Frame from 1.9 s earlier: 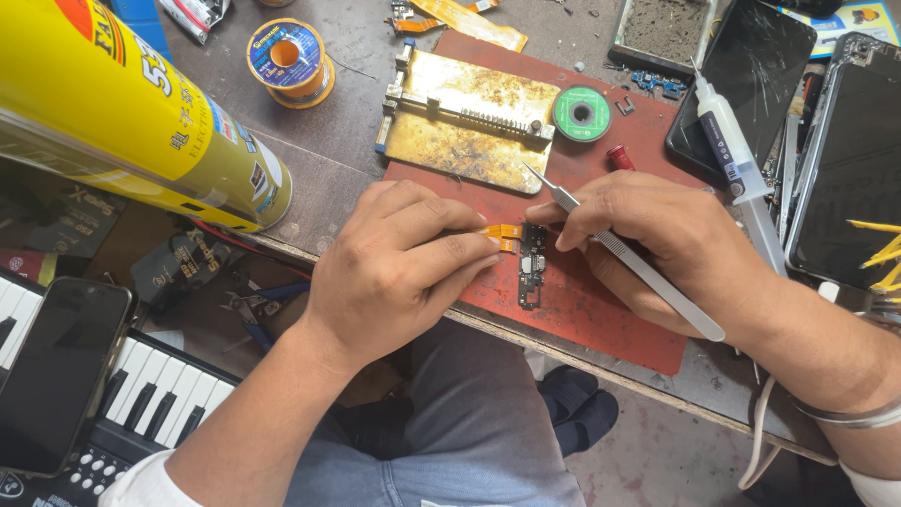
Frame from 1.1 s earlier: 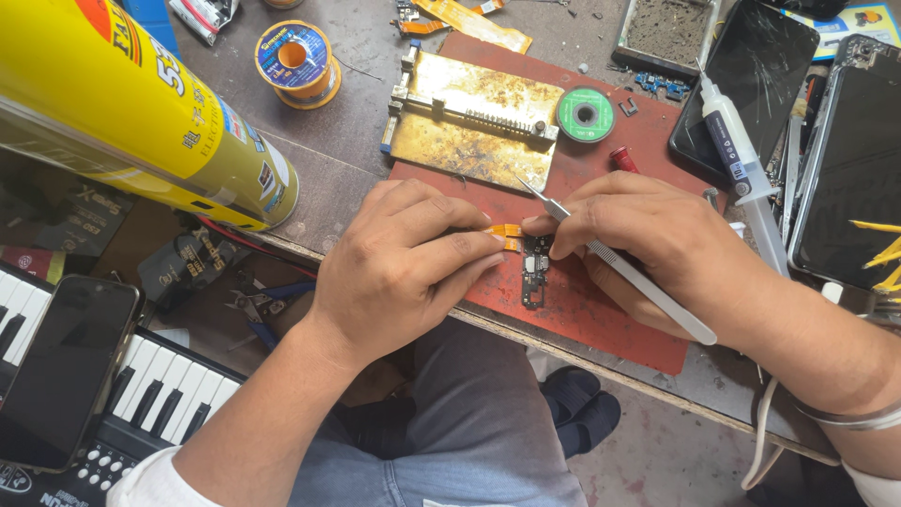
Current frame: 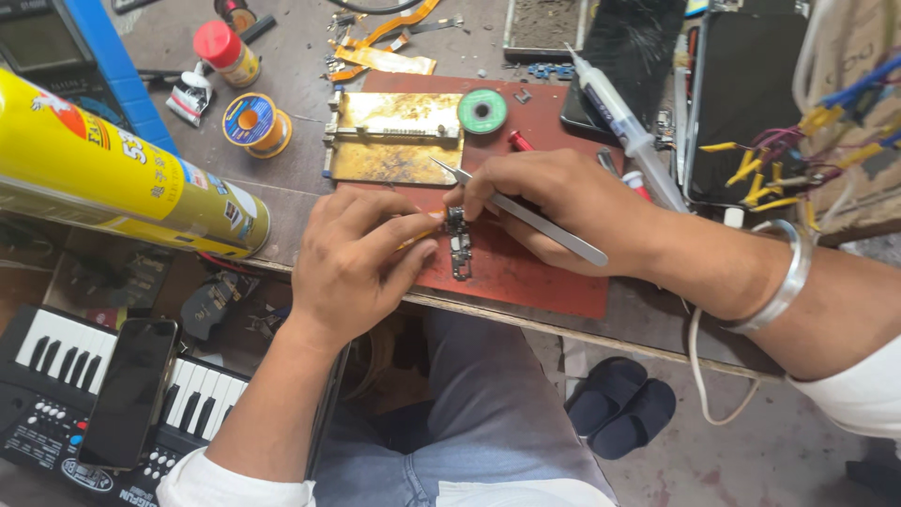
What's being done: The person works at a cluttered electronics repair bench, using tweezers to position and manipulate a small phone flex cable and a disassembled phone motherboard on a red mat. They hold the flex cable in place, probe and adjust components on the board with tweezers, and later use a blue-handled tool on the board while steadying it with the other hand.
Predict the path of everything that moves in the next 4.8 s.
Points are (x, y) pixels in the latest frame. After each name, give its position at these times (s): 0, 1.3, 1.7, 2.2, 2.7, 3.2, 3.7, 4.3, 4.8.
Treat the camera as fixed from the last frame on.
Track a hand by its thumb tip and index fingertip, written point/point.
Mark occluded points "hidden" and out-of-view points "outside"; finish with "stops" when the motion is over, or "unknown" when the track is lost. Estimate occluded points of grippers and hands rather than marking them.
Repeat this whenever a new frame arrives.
silver metal tweezers: (520, 211) (501, 177) (516, 184) (571, 216) (632, 239) (644, 294) (657, 313) (657, 320) (654, 323)
orange flex cable: (435, 215) (430, 278) stops
small black phone circuit board: (459, 245) (437, 230) (435, 233) (466, 251) (485, 295) (496, 315) stops
left hand: (430, 248)/(434, 221) (428, 239)/(402, 220) (432, 255)/(424, 227) (446, 274)/(444, 247) (463, 312)/(460, 288) (476, 330)/(470, 301) (475, 336)/(470, 305) (480, 332)/(468, 302) (483, 337)/(465, 297)
right hand: (497, 212)/(480, 209) (478, 185)/(463, 176) (486, 191)/(475, 182) (521, 211)/(497, 205) (565, 243)/(526, 220) (586, 300)/(556, 278) (599, 319)/(574, 308) (601, 329)/(571, 310) (601, 332)/(568, 309)

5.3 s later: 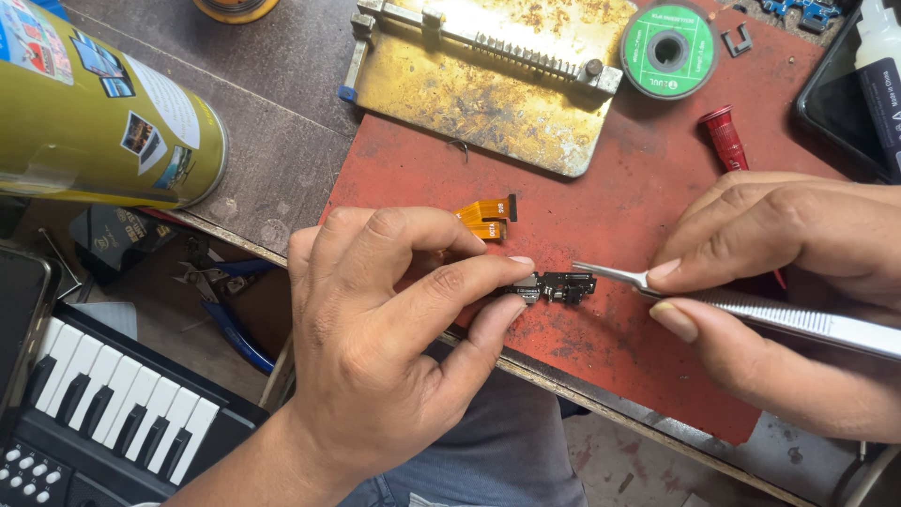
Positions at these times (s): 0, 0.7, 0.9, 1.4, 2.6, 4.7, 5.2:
silver metal tweezers: (767, 318) (769, 320) (765, 316) (769, 296) (637, 78) (649, 73) (645, 74)
small black phone circuit board: (539, 287) (538, 285) (537, 283) (536, 273) (504, 162) stops
right hand: (665, 305)/(668, 280) (656, 314)/(646, 287) (653, 308)/(647, 281) (655, 286)/(651, 261) (547, 88)/(551, 80) (564, 86)/(559, 74) (560, 91)/(559, 78)

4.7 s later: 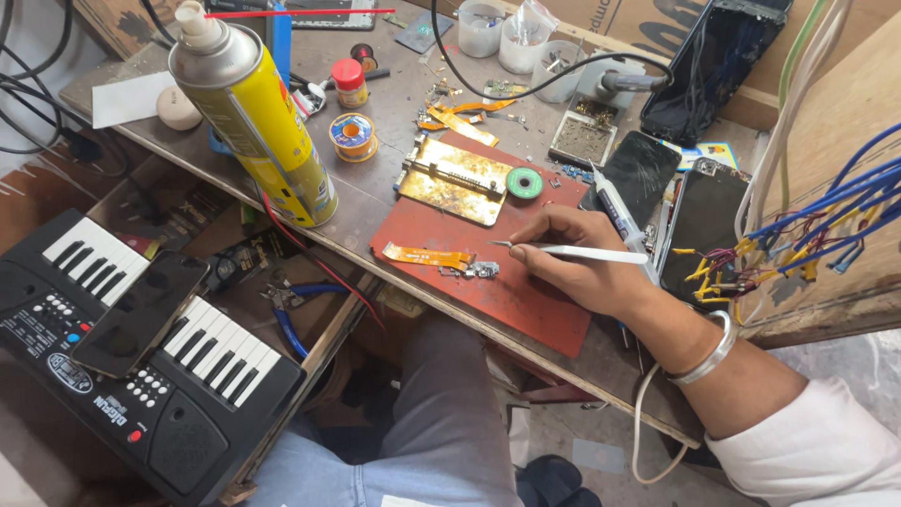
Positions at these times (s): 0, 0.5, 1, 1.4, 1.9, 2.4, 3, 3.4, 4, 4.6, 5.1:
silver metal tweezers: (573, 251) (571, 251) (573, 252) (576, 252) (596, 270) (624, 331) (651, 393) (650, 395) (643, 389) (628, 421) (639, 409)
orange flex cable: (427, 256) (427, 256) (427, 256) (427, 256) (427, 256) (475, 311) (481, 341) (471, 338) (491, 335) (452, 319) (464, 319)
small black phone circuit board: (470, 270) (470, 270) (470, 270) (470, 270) (470, 270) (470, 270) (495, 328) (497, 327) (490, 327) (490, 332) (491, 336)
right hand: (522, 254)/(520, 248) (520, 257)/(520, 250) (523, 257)/(520, 248) (527, 256)/(524, 246) (546, 273)/(541, 261) (568, 326)/(558, 307) (585, 382)/(585, 363) (587, 386)/(585, 371) (586, 381)/(582, 362) (567, 426)/(550, 400) (596, 407)/(575, 385)

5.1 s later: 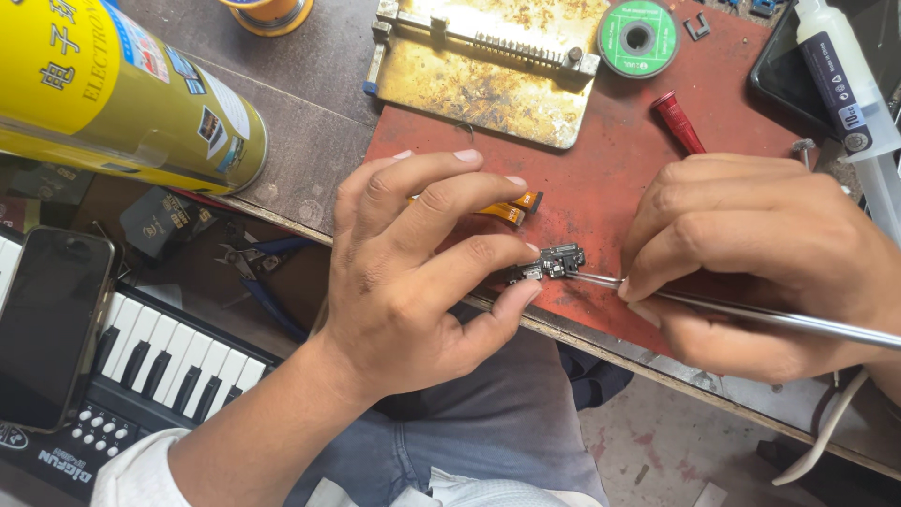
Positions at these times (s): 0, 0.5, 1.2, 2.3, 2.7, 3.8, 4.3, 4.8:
silver metal tweezers: (746, 311) (747, 302) (748, 303) (760, 286) (771, 287) (725, 266) (728, 264) (737, 271)
small black phone circuit board: (539, 266) (533, 265) (528, 263) (532, 256) (535, 251) (539, 237) (540, 237) (527, 248)
left hand: (532, 283)/(520, 255) (540, 283)/(513, 250) (532, 284)/(519, 246) (529, 274)/(508, 251) (521, 270)/(506, 245) (506, 257)/(497, 226) (504, 253)/(493, 225) (515, 259)/(501, 239)
right hand: (673, 305)/(648, 283) (672, 299)/(657, 276) (671, 297)/(653, 281) (677, 277)/(664, 263) (670, 280)/(656, 265) (632, 271)/(627, 253) (625, 264)/(622, 247) (643, 269)/(638, 250)

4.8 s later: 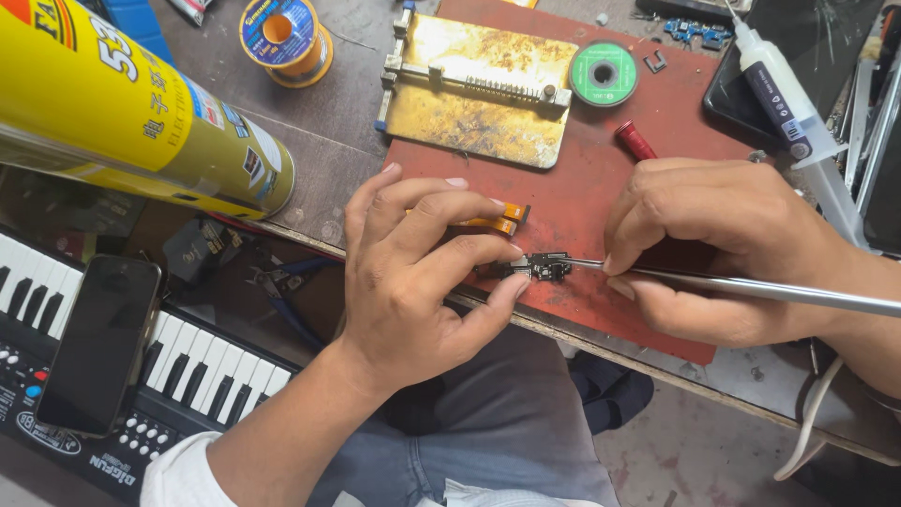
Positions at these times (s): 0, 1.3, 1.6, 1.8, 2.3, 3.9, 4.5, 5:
right hand: (643, 286)/(637, 268) (653, 290)/(648, 277) (647, 300)/(640, 283) (647, 302)/(640, 285) (648, 298)/(638, 283) (633, 302)/(626, 284) (640, 301)/(634, 287) (638, 303)/(633, 288)

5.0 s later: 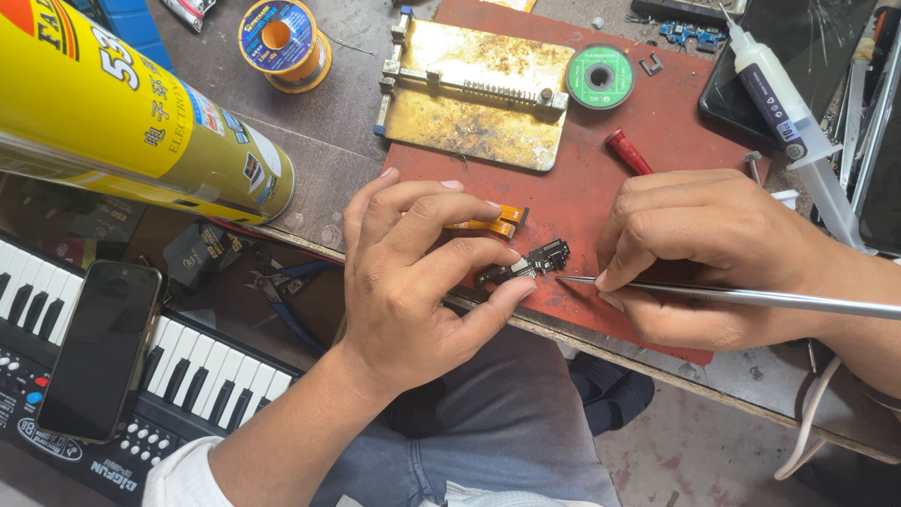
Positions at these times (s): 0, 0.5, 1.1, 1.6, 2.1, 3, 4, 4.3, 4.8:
silver metal tweezers: (728, 294) (732, 277) (732, 277) (730, 269) (688, 248) (620, 289) (655, 254) (660, 252) (622, 207)
orange flex cable: (481, 224) (481, 224) (481, 224) (481, 224) (444, 207) (444, 214) (466, 215) (455, 200) (419, 160)
small black phone circuit board: (522, 265) (523, 264) (523, 263) (519, 257) (510, 253) (505, 252) (536, 247) (537, 246) (511, 216)
right hand: (633, 302)/(627, 287) (633, 278)/(629, 259) (636, 278)/(630, 258) (628, 269)/(625, 251) (590, 269)/(568, 231) (595, 269)/(555, 255) (591, 230)/(594, 213) (592, 224)/(594, 211) (568, 184)/(563, 175)

